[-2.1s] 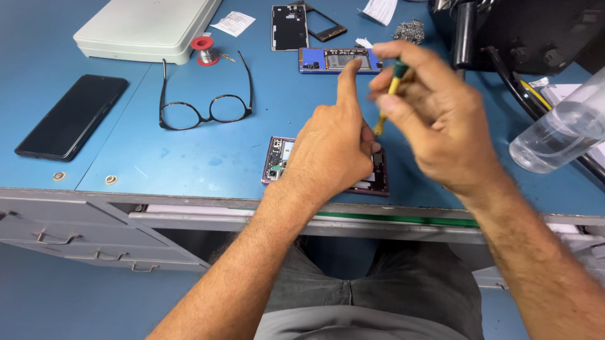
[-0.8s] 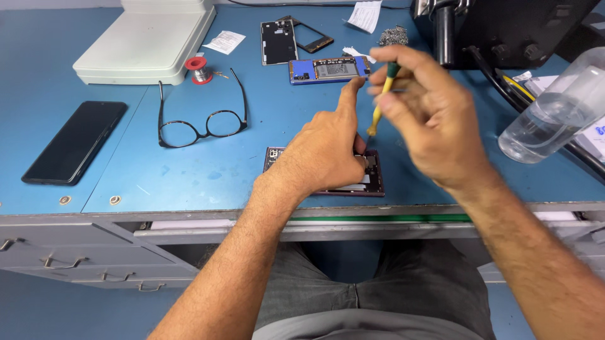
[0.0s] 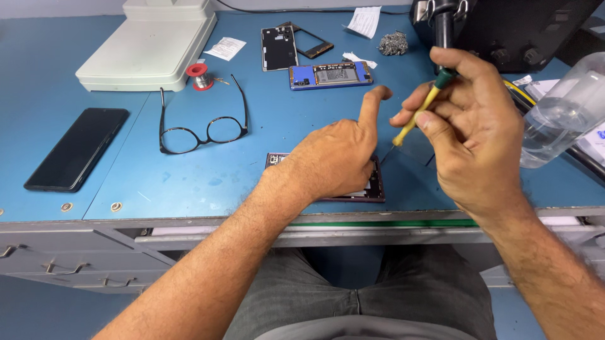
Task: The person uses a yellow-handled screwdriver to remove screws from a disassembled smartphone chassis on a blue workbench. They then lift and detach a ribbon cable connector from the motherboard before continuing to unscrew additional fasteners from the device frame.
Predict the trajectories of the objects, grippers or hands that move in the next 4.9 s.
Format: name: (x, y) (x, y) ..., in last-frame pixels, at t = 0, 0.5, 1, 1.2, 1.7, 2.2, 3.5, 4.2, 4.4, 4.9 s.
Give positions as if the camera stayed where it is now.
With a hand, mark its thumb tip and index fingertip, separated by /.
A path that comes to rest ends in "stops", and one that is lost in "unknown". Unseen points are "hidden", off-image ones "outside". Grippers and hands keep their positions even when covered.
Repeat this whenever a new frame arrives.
yellow screwdriver with green cap: (418, 114) (411, 121) (410, 120) (407, 120) (395, 124) (400, 120) (403, 118) (443, 109) (422, 130) (403, 130)
left hand: (356, 156)/(375, 93) (344, 122)/(354, 65) (354, 136)/(375, 83) (362, 150)/(388, 96) (358, 156)/(380, 101) (375, 156)/(381, 90) (371, 169)/(377, 87) (382, 169)/(400, 102) (355, 127)/(366, 68) (342, 145)/(366, 95)
right hand: (420, 111)/(433, 55) (417, 117)/(427, 65) (414, 117)/(422, 67) (414, 117)/(420, 67) (382, 130)/(392, 82) (392, 116)/(398, 76) (389, 111)/(400, 67) (454, 99)/(478, 38) (432, 123)/(447, 65) (410, 126)/(417, 80)

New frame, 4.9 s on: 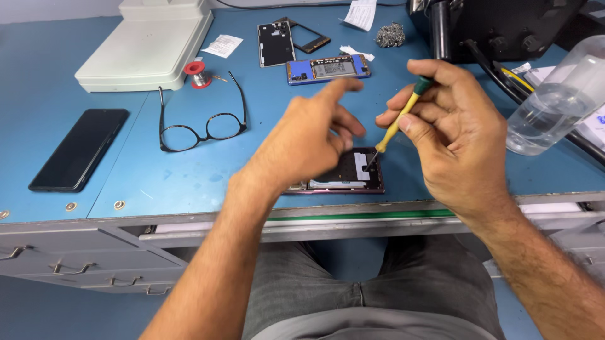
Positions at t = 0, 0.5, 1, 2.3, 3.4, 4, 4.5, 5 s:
yellow screwdriver with green cap: (398, 121) (378, 130) (374, 127) (378, 124) (407, 145) (389, 143) stops
left hand: (337, 138)/(360, 87) (344, 163)/(366, 104) (354, 154)/(355, 95) (356, 180)/(351, 87) (321, 125)/(330, 59) (389, 183)/(372, 105) (373, 204)/(367, 107) (368, 202)/(368, 104)
right hand: (405, 116)/(410, 69) (364, 135)/(373, 87) (379, 122)/(369, 81) (379, 122)/(370, 72) (419, 135)/(422, 88) (388, 150)/(382, 97) (397, 141)/(386, 104) (386, 148)/(386, 101)

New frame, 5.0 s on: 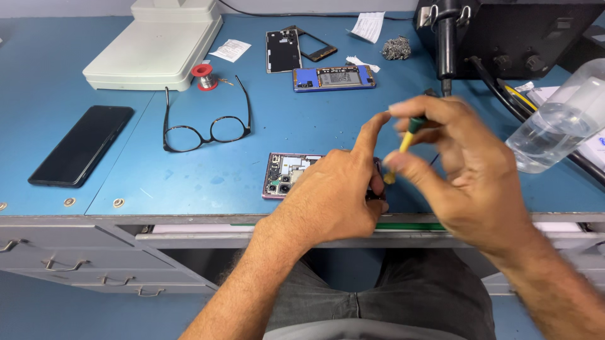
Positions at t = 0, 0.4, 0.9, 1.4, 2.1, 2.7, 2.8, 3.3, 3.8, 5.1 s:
yellow screwdriver with green cap: (401, 153) (404, 150) (423, 138) (457, 122) (399, 156) (384, 158) (382, 155) (377, 156) (378, 158) (441, 109)
left hand: (376, 211)/(380, 114) (370, 206)/(378, 111) (376, 205)/(385, 106) (371, 149)/(379, 90) (354, 189)/(382, 120) (376, 193)/(361, 114) (371, 192)/(360, 116) (361, 192)/(352, 113) (357, 198)/(353, 114) (348, 145)/(356, 86)
right hand: (398, 159)/(400, 113) (408, 151)/(400, 101) (428, 137)/(440, 71) (470, 122)/(501, 68) (404, 153)/(409, 104) (382, 147)/(375, 114) (385, 160)/(373, 117) (372, 164)/(366, 121) (364, 157)/(368, 113) (451, 101)/(481, 47)

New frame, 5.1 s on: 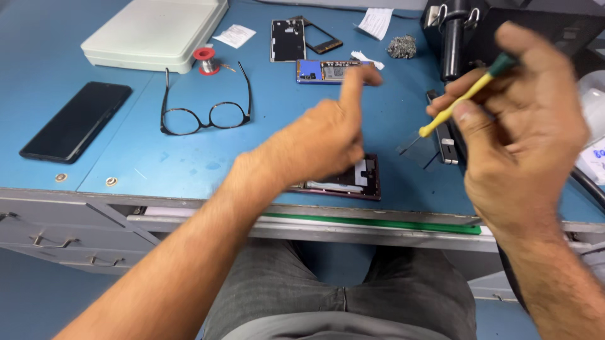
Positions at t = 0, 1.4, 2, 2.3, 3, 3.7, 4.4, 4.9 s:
yellow screwdriver with green cap: (454, 107) (348, 105) (353, 105) (350, 105) (344, 106) (342, 109) stops
opened purple smartphone chassis: (321, 174) (337, 170) (340, 177) stops
left hand: (355, 138)/(369, 77) (336, 195)/(284, 102) (310, 144)/(318, 96) (313, 140)/(318, 93) (312, 148)/(312, 89) (337, 142)/(320, 73) (321, 147)/(319, 69) (321, 149)/(315, 68)
right hand: (464, 100)/(502, 46) (350, 100)/(358, 53) (357, 101)/(361, 52) (351, 101)/(357, 50) (345, 98)/(348, 49) (327, 96)/(334, 56) (331, 106)/(325, 60) (321, 106)/(323, 58)

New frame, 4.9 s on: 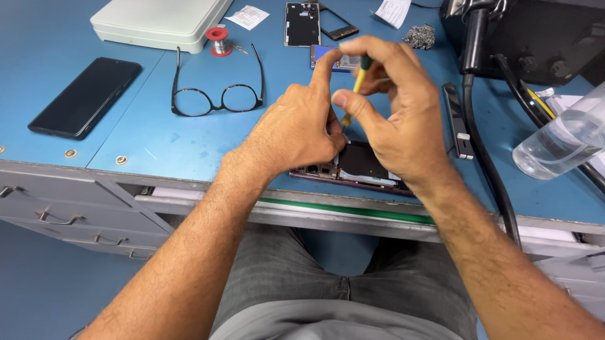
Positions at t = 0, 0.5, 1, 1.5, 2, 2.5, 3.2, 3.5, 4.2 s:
yellow screwdriver with green cap: (354, 95) (356, 97) (383, 73) (400, 73) (362, 113) (358, 116) (355, 119) (354, 124) (344, 123)
left hand: (331, 137)/(330, 52) (325, 138)/(326, 51) (335, 146)/(341, 65) (337, 98)/(339, 59) (317, 145)/(327, 83) (322, 155)/(330, 82) (319, 157)/(330, 79) (322, 157)/(333, 79) (341, 162)/(326, 76)
right hand: (336, 90)/(341, 39) (346, 87)/(347, 41) (386, 69)/(404, 6) (405, 70)/(428, 7) (367, 107)/(369, 51) (360, 116)/(362, 60) (359, 119)/(361, 62) (352, 123)/(355, 69) (337, 132)/(328, 78)

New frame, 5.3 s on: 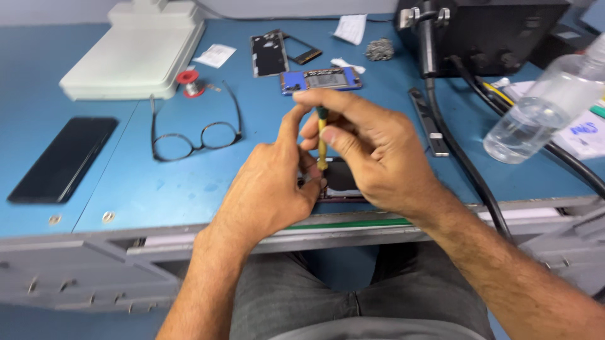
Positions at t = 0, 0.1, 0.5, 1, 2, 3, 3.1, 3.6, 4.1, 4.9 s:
yellow screwdriver with green cap: (322, 144) (325, 142) (331, 140) (333, 136) (336, 143) (337, 138) (340, 133) (382, 100) (334, 142) (325, 154)
left hand: (312, 181)/(305, 106) (315, 179)/(300, 113) (323, 183)/(306, 103) (320, 181)/(306, 99) (287, 142)/(285, 82) (304, 196)/(303, 110) (315, 197)/(306, 111) (324, 144)/(331, 83) (300, 187)/(296, 118) (290, 206)/(298, 131)
right hand: (323, 138)/(304, 102) (315, 146)/(304, 104) (334, 130)/(311, 103) (335, 136)/(315, 95) (343, 132)/(345, 87) (345, 127)/(348, 81) (347, 121)/(350, 81) (392, 87)/(407, 53) (344, 131)/(335, 86) (331, 143)/(320, 104)

